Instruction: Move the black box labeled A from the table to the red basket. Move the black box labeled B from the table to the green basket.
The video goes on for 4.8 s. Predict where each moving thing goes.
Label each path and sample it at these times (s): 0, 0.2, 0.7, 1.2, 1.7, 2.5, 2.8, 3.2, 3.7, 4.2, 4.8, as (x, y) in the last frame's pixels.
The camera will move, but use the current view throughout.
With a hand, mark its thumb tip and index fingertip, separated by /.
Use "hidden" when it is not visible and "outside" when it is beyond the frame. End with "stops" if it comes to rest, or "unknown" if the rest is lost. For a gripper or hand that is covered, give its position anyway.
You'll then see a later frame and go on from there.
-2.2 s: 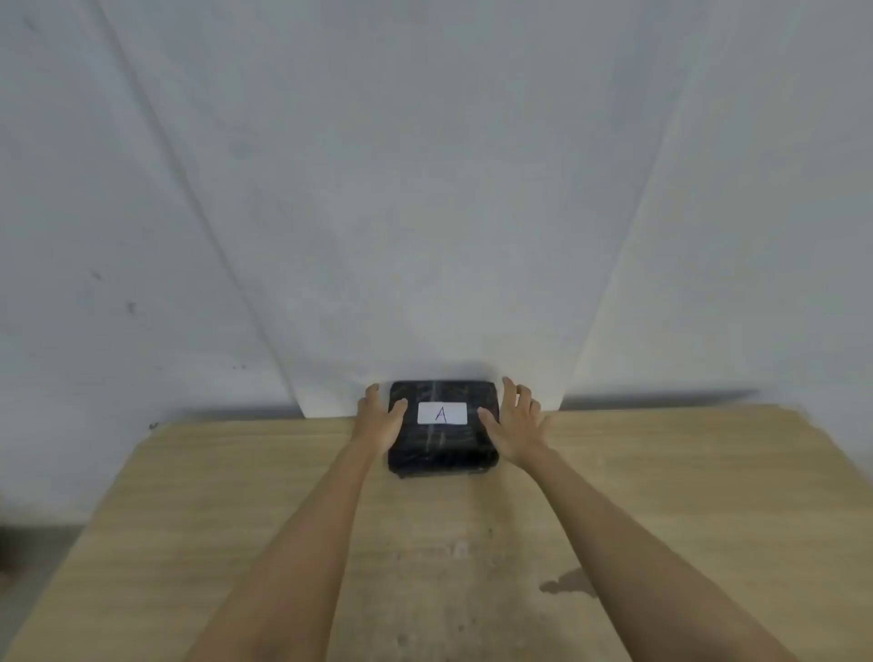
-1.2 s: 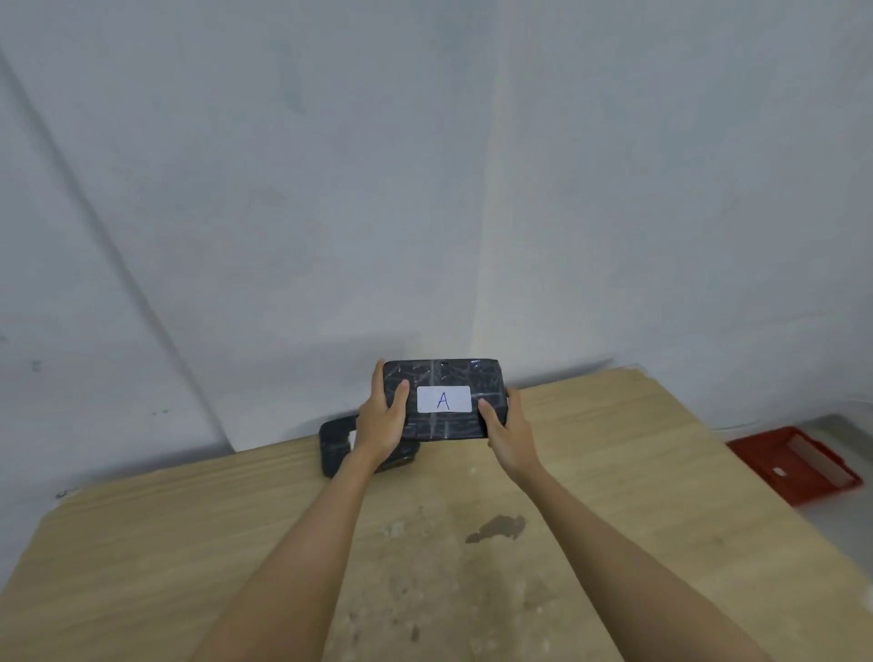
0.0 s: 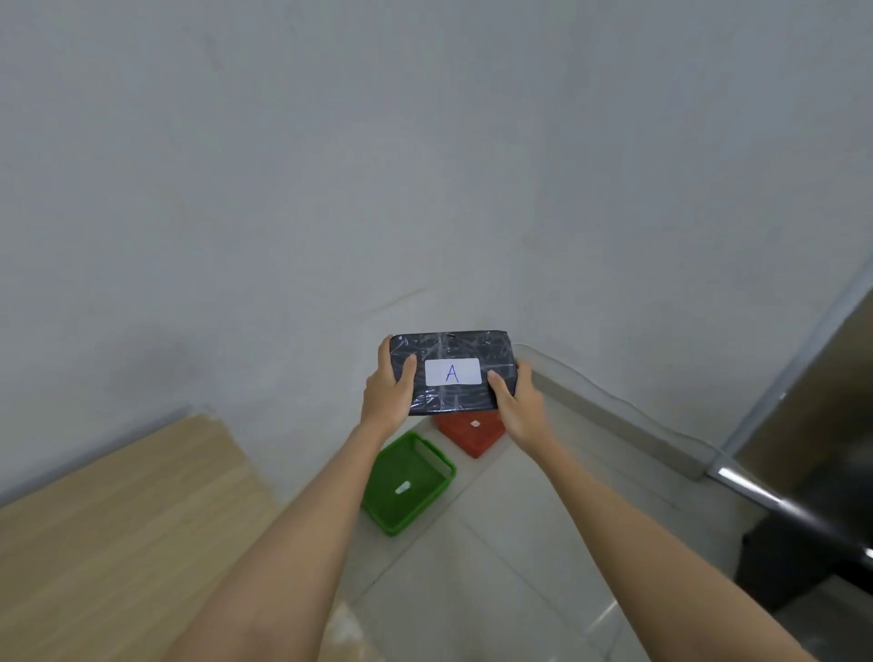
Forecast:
black box labeled A: (453, 371) (493, 331) (521, 301) (511, 308) (489, 364) (461, 423) (469, 411) stops
left hand: (411, 356)/(394, 335) (463, 315)/(443, 302) (507, 280)/(491, 274) (516, 294)/(497, 291) (491, 350)/(484, 352) (472, 419)/(466, 419) (471, 396)/(468, 397) (473, 329)/(452, 325) (433, 292)/(403, 282) (360, 433)/(291, 435) outside
right hand: (491, 371)/(499, 363) (531, 322)/(536, 318) (557, 282)/(559, 281) (543, 284)/(543, 287) (515, 343)/(512, 341) (492, 408)/(481, 404) (496, 387)/(487, 385) (495, 319)/(485, 308) (453, 282)/(433, 264) (386, 383)/(346, 355) (41, 651)/outside

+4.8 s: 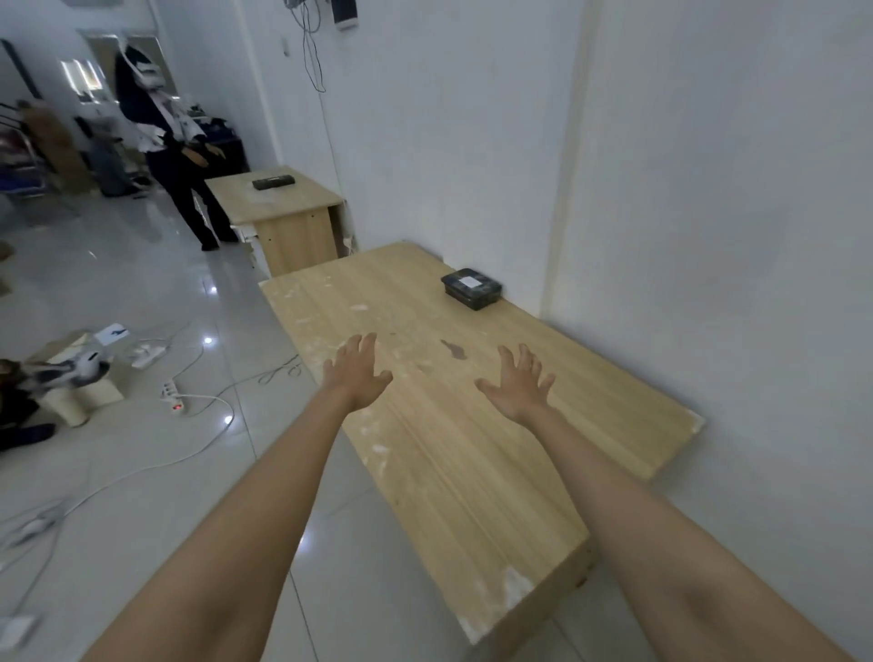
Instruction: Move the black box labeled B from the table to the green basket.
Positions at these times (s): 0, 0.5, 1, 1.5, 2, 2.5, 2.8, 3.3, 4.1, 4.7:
black box labeled B: (471, 287) (471, 287) (471, 287) (471, 287) (471, 289) (462, 275) (451, 269) (455, 324) outside outside
left hand: (389, 369)/(369, 330) (382, 303)/(375, 279) (375, 285)/(377, 268) (426, 275)/(429, 267) (460, 280)/(463, 282) (450, 265)/(455, 258) (437, 258)/(443, 245) (442, 309)/(457, 291) (751, 638)/(753, 571) outside/(864, 651)
right hand: (478, 379)/(501, 347) (438, 318)/(464, 301) (425, 301)/(450, 292) (457, 291)/(479, 296) (472, 297)/(486, 308) (466, 285)/(480, 290) (459, 280)/(474, 285) (465, 346)/(483, 357) outside outside

